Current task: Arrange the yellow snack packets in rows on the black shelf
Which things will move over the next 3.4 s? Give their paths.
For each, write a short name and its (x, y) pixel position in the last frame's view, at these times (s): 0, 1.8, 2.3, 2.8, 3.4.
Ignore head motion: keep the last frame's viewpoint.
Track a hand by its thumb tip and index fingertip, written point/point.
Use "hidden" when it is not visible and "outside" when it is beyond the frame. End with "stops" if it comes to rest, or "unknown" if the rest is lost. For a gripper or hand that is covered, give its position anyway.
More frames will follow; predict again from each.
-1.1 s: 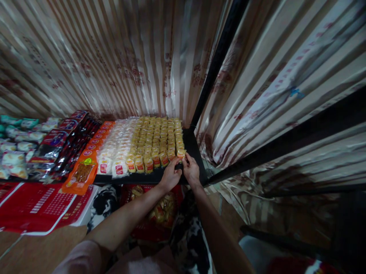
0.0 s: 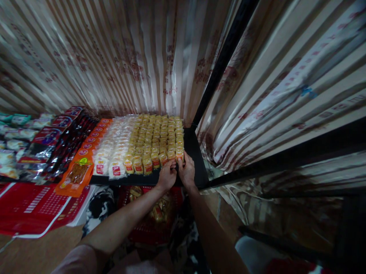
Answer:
yellow snack packets: hidden hidden hidden (150, 207) (160, 197)
right hand: (180, 158)/(183, 151) (154, 212)/(152, 211) unknown

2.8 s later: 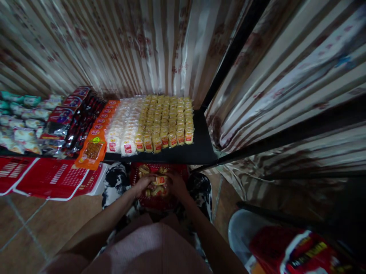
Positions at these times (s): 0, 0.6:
yellow snack packets: (160, 181) (171, 172)
left hand: (156, 180)/(159, 175) (168, 174)/(169, 162)
right hand: (167, 180)/(164, 174) (179, 175)/(175, 171)

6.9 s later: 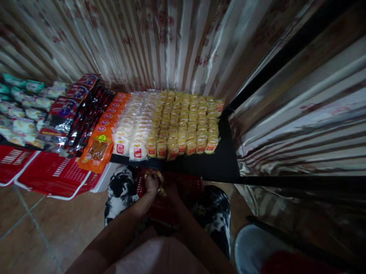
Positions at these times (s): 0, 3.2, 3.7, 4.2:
yellow snack packets: (160, 181) (222, 115) (224, 112) (221, 113)
left hand: (154, 174)/(156, 173) (226, 127)/(227, 114) (227, 127)/(229, 116) (250, 162)/(240, 165)

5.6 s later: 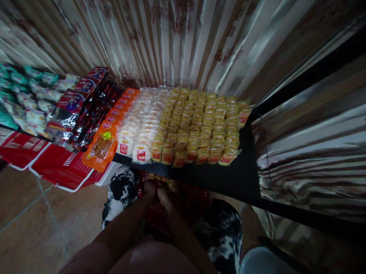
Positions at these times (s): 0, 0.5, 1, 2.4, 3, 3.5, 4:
yellow snack packets: hidden (158, 182) (177, 197) (257, 127) (247, 124) (244, 123) hidden

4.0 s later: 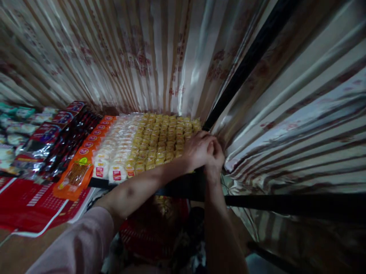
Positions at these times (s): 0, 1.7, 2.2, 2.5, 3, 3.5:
yellow snack packets: hidden hidden hidden (153, 212) (175, 212) (184, 214)

